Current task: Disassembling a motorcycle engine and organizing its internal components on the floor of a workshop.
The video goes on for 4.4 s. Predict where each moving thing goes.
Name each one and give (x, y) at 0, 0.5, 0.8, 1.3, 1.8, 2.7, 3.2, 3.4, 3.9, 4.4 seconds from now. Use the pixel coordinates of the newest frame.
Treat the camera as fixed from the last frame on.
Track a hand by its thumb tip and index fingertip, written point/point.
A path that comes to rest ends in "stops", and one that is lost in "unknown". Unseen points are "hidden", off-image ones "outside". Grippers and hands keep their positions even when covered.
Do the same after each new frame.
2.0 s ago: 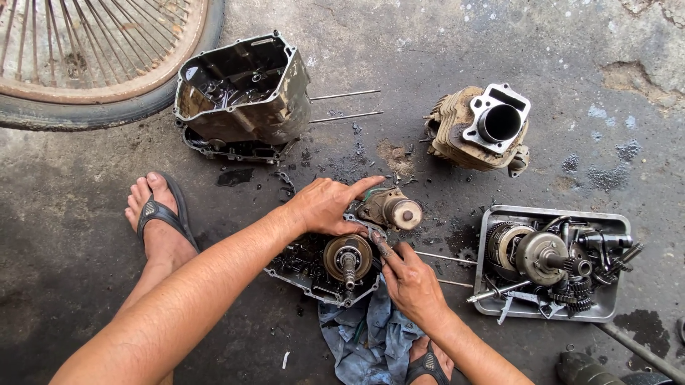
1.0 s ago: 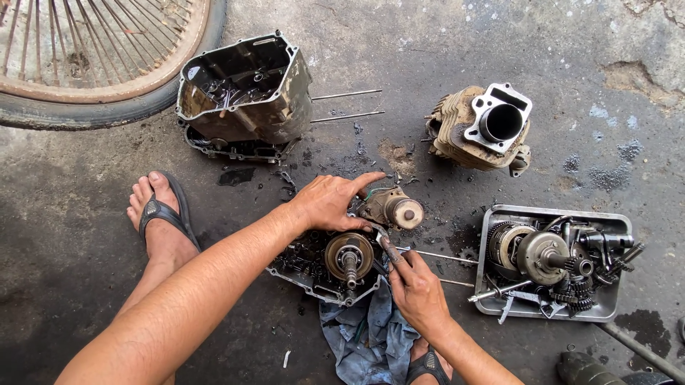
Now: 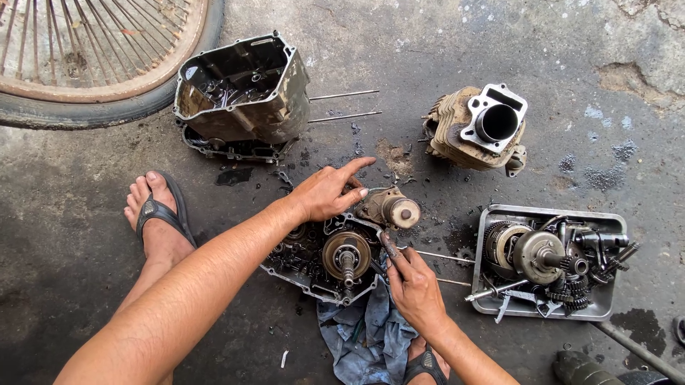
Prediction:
blue-handled utility knife: (390, 248) (388, 251) (402, 249) (452, 290) (417, 289) (367, 235) (370, 236) (374, 233) stops
left hand: (365, 192)/(372, 157) (365, 194)/(373, 157) (359, 170)/(364, 144) (352, 201)/(369, 150) (341, 205)/(348, 153) (346, 229)/(341, 212) (351, 228)/(340, 211) (353, 224)/(339, 210) (342, 223)/(340, 212) (343, 223)/(340, 211)
right hand: (390, 263)/(384, 235) (387, 267)/(383, 240) (400, 260)/(399, 253) (447, 300)/(442, 281) (421, 297)/(413, 288) (379, 262)/(362, 231) (378, 259)/(368, 230) (380, 254)/(371, 228) stops

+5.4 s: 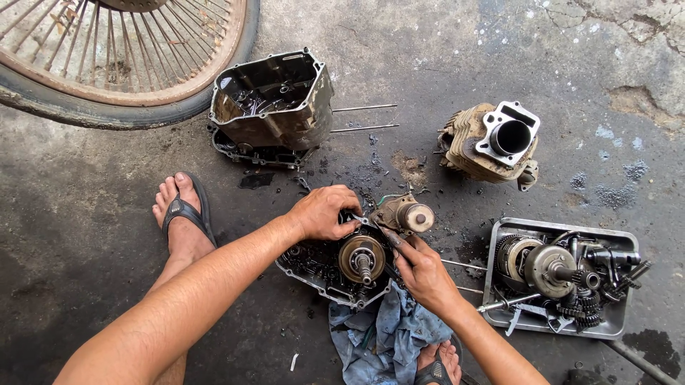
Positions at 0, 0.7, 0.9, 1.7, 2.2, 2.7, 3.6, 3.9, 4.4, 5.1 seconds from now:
crankcase half with crankshaft and starter motor: (348, 255) (348, 254) (347, 254) (347, 254) (343, 253) (336, 257) (334, 250) stops
blue-handled utility knife: (391, 237) (392, 238) (388, 237) (433, 281) (423, 325) (369, 322) (284, 247) stops
left hand: (357, 225)/(355, 215) (357, 224)/(354, 215) (351, 204)/(362, 201) (305, 141)/(317, 161) (279, 246)/(267, 234) (269, 233)/(271, 228) (284, 230)/(285, 227) (280, 240)/(281, 233) stops
right hand: (397, 255)/(385, 228) (396, 255)/(387, 229) (398, 260)/(386, 235) (433, 290)/(429, 270) (434, 331)/(429, 311) (376, 345)/(372, 326) (282, 255)/(288, 248) (284, 260)/(291, 254) stops

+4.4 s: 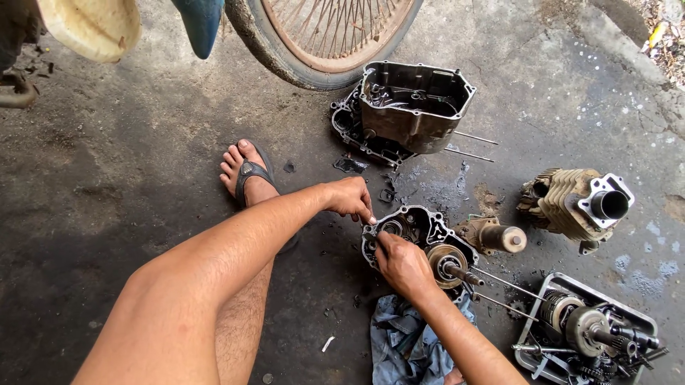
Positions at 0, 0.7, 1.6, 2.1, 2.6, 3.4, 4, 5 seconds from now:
blue-handled utility knife: (379, 241) (379, 239) (375, 258) (375, 249) (375, 250) (377, 237) (383, 247) (369, 319)
left hand: (373, 223)/(368, 220) (372, 227)/(367, 223) (370, 235)/(370, 229) (373, 231)/(373, 223) (371, 230)/(373, 224) (373, 224)/(375, 221) (384, 213)/(374, 223) (424, 207)/(414, 195)
right hand: (377, 247)/(383, 244) (377, 246)/(382, 243) (374, 268)/(378, 261) (374, 257)/(379, 251) (374, 260)/(378, 253) (377, 246)/(380, 240) (384, 250)/(389, 248) (364, 317)/(371, 322)

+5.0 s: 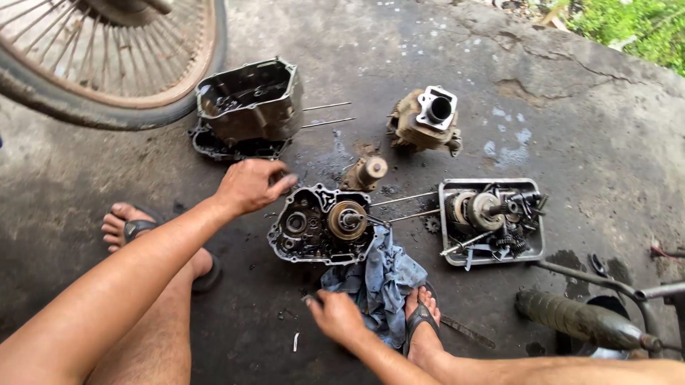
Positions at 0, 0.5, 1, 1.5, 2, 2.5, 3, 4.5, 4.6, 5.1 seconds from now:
crankcase half with crankshaft and starter motor: (325, 221) (324, 215) (342, 201) (365, 207) (366, 239) (302, 245) stops
blue-handled utility knife: (315, 299) (352, 278) (341, 277) (342, 269) (348, 275) (363, 233) (338, 246) (323, 259) (320, 262) (326, 267)
left hand: (295, 181)/(286, 175) (419, 227)/(425, 201) (406, 225)/(404, 214) (425, 237)/(407, 233) (374, 225)/(377, 216) (315, 221)/(316, 209) (298, 261)/(293, 253) (309, 274)/(304, 267) (311, 274)/(306, 264) (323, 287)/(319, 269)
right hand: (308, 300)/(319, 301) (342, 277)/(343, 286) (336, 276)/(339, 280) (338, 265)/(337, 272) (358, 240)/(351, 253) (363, 236)/(370, 236) (333, 251)/(338, 243) (311, 274)/(315, 263) (311, 278)/(314, 267) (317, 286)/(316, 274)

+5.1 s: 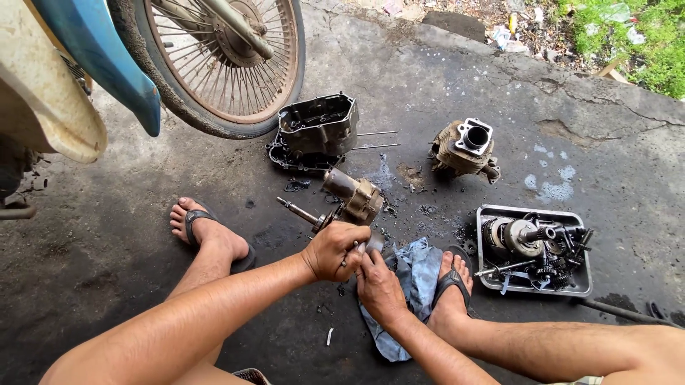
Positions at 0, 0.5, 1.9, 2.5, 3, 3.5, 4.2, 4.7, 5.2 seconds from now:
blue-handled utility knife: (365, 251) (364, 255) (382, 257) (366, 259) hidden hidden hidden hidden hidden
left hand: (362, 252)/(360, 240) (361, 256)/(354, 248) (352, 231)/(351, 223) (351, 263)/(348, 254) (351, 278)/(349, 267) (348, 261)/(343, 254) (346, 255)/(339, 248) stops
right hand: (355, 267)/(356, 257) (355, 267)/(360, 260) (385, 205)/(384, 220) (368, 269)/(372, 260) (366, 250)/(370, 247) (359, 250)/(361, 250) (354, 245)/(356, 241) stops

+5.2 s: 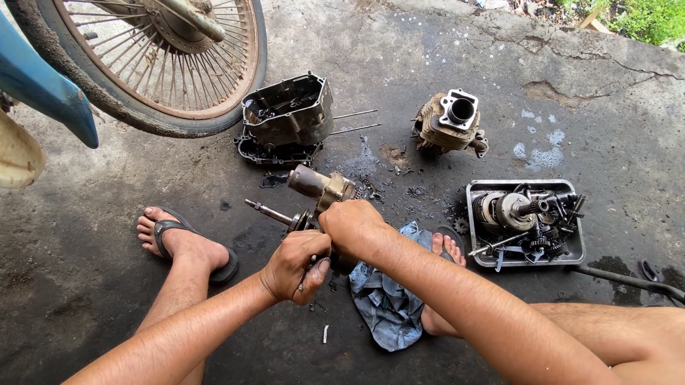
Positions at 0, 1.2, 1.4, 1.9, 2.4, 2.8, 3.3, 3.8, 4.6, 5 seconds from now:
left hand: (328, 265)/(317, 261) (326, 268)/(320, 260) (327, 268)/(319, 260) (325, 267)/(319, 258) (328, 248)/(325, 239) (329, 219)/(324, 218) (329, 223)/(326, 219) (329, 224)/(326, 221) (329, 230)/(325, 225) (331, 232)/(327, 224)
right hand: (338, 246)/(340, 237) (349, 248)/(355, 241) (344, 249)/(340, 240) (358, 259)/(355, 245) (351, 256)/(353, 240) (343, 238)/(351, 232) (337, 243)/(344, 239) (338, 247)/(345, 244) (339, 250)/(345, 245) (341, 254)/(347, 247)

